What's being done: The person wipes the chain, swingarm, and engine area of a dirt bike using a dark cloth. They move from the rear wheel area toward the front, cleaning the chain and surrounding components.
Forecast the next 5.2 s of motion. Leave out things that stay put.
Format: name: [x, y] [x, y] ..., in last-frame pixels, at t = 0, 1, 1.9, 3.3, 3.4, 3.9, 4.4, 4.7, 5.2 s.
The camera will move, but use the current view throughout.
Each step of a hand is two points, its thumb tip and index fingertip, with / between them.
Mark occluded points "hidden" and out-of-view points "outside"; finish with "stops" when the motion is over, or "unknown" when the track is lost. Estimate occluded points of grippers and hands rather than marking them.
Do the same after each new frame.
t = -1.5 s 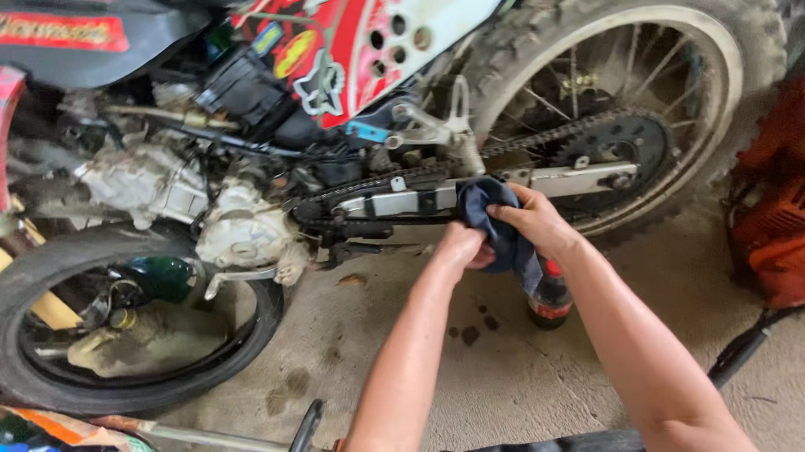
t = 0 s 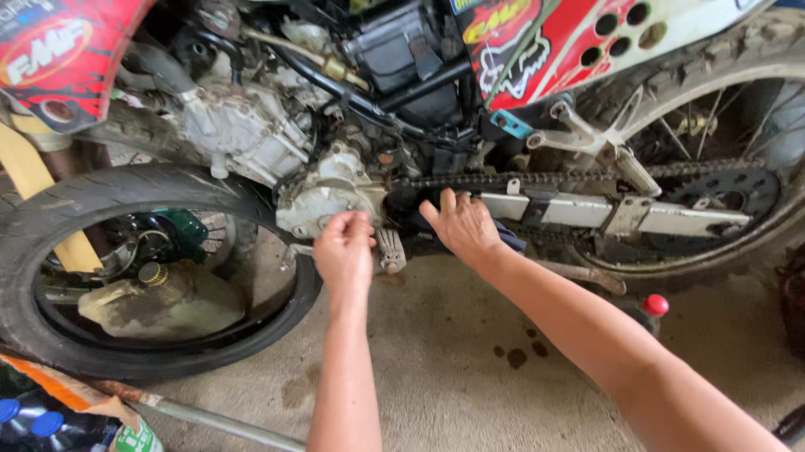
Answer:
dark blue cloth: [484, 235] [491, 230] [430, 212] [408, 242] [421, 269] [394, 216] [413, 247] [406, 237] [448, 301]
left hand: [363, 210]/[367, 214] [397, 204]/[393, 207] [398, 205]/[396, 207] [370, 207]/[376, 204] [367, 207]/[374, 202] [368, 205]/[375, 204] [369, 207]/[374, 205] [374, 208]/[378, 208] [316, 218]/[317, 216]
right hand: [448, 216]/[437, 204] [437, 212]/[433, 206] [443, 224]/[456, 202] [424, 264]/[422, 239] [439, 281]/[434, 258] [405, 242]/[405, 218] [422, 260]/[424, 230] [415, 257]/[407, 226] [450, 289]/[445, 261]

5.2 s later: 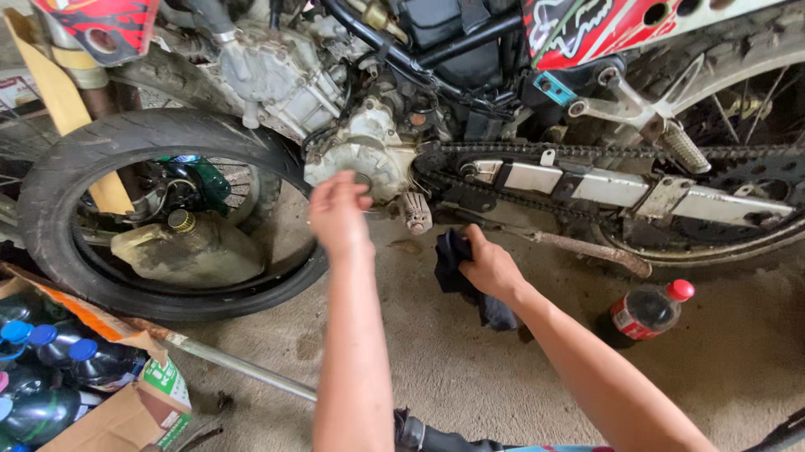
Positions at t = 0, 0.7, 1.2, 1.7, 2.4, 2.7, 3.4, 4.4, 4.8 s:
dark blue cloth: [465, 276] [320, 165] [340, 158] [327, 162] [285, 106] [319, 114] [310, 122] [240, 80] [262, 86]
left hand: [347, 176]/[349, 174] [238, 198]/[250, 200] [239, 193]/[249, 195] [258, 192]/[266, 195] [256, 192]/[263, 192] [254, 189]/[264, 190] [270, 191]/[277, 191] [241, 201]/[249, 199] [241, 198]/[249, 200]
right hand: [468, 265]/[467, 237] [353, 169]/[315, 144] [287, 178]/[282, 165] [310, 189]/[301, 175] [309, 136]/[288, 122] [297, 140]/[283, 125] [288, 142]/[280, 122] [263, 86]/[247, 37] [257, 82]/[265, 35]

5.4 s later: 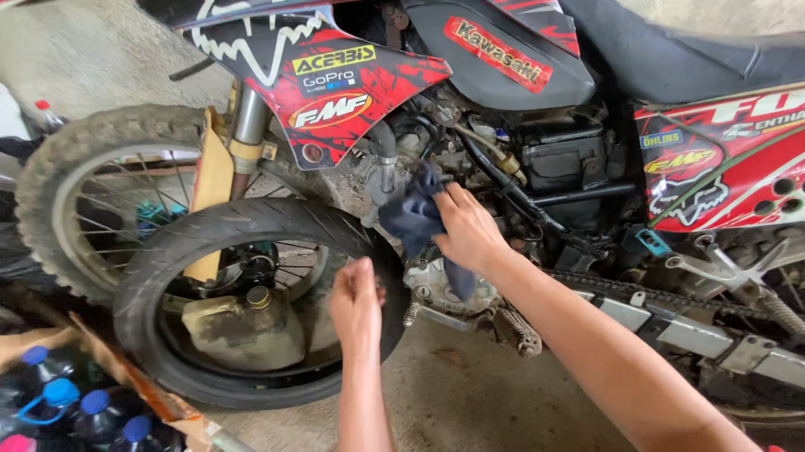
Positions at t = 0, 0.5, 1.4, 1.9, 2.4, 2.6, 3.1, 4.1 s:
dark blue cloth: [418, 220] [409, 243] [437, 183] [445, 206] [430, 196] [427, 224] [416, 190] [422, 222]
left hand: [365, 259]/[370, 264] [375, 219]/[373, 221] [430, 185]/[420, 182] [433, 190]/[426, 173] [426, 204]/[422, 198] [414, 211]/[402, 201] [417, 210]/[406, 205] [412, 215]/[403, 200]
right hand: [437, 240]/[436, 199] [471, 204]/[458, 196] [430, 199]/[438, 190] [442, 212]/[438, 193] [438, 203]/[433, 185] [439, 203]/[430, 176] [429, 187]/[422, 174] [417, 196]/[412, 174]

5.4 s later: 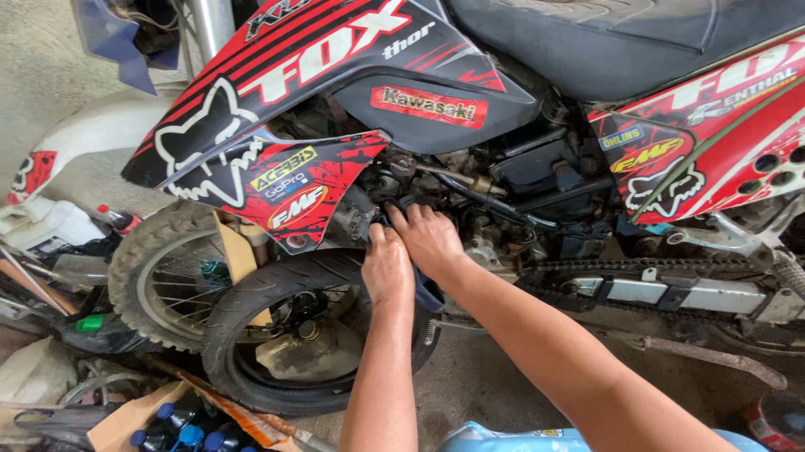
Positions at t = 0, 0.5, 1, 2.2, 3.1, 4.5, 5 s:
dark blue cloth: [416, 257] [415, 247] [424, 215] [419, 225] [418, 249] [421, 242] [415, 230]
right hand: [403, 234]/[394, 205] [410, 212]/[420, 203] [438, 204]/[438, 196] [429, 220]/[421, 207] [404, 224]/[392, 200] [438, 237]/[428, 221] [431, 227]/[420, 212]

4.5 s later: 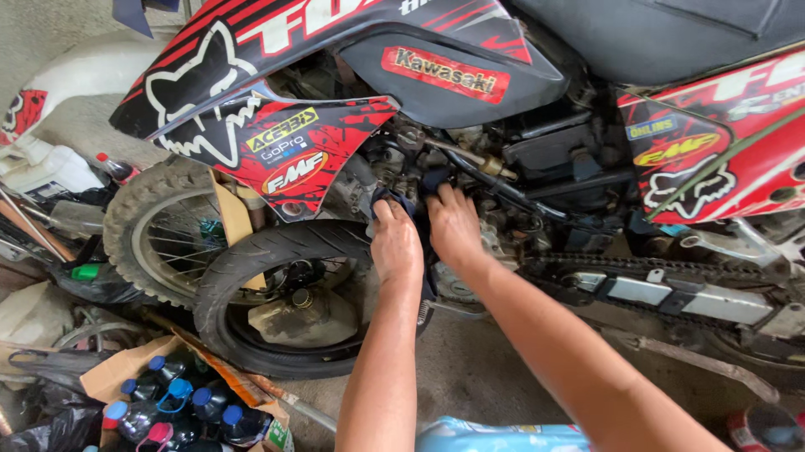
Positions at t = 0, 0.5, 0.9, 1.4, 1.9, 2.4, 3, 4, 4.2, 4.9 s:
dark blue cloth: [420, 220] [415, 207] [402, 194] [399, 197] [409, 238] [408, 239] [408, 241] [415, 229] [406, 234] [417, 232]
left hand: [400, 224]/[387, 206] [398, 225]/[387, 207] [402, 223]/[395, 213] [398, 232]/[390, 216] [395, 215]/[390, 209] [387, 215]/[387, 204] [382, 213]/[385, 205] [391, 218]/[388, 204] [391, 215]/[388, 203] [391, 204]/[388, 206]
right hand: [439, 216]/[429, 198] [432, 204]/[421, 188] [415, 201]/[414, 187] [409, 201]/[416, 188] [423, 196]/[420, 187] [420, 202]/[418, 192] [418, 195]/[416, 181] [441, 211]/[431, 191] [420, 206]/[408, 188] [425, 197]/[425, 185]

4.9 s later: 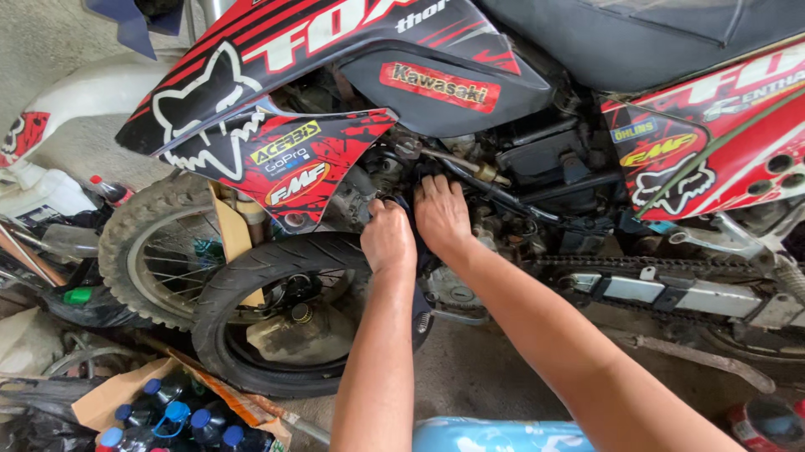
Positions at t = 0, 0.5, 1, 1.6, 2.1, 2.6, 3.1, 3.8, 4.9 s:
dark blue cloth: [416, 239] [423, 242] [417, 238] [423, 239] [427, 253] [422, 245] [424, 247] [422, 270] [422, 242]
right hand: [422, 205]/[422, 194] [449, 234]/[447, 223] [431, 225]/[428, 204] [438, 231]/[442, 220] [444, 282]/[442, 276] [435, 215]/[438, 198] [440, 225]/[439, 205] [434, 235]/[426, 209] [429, 205]/[417, 179]

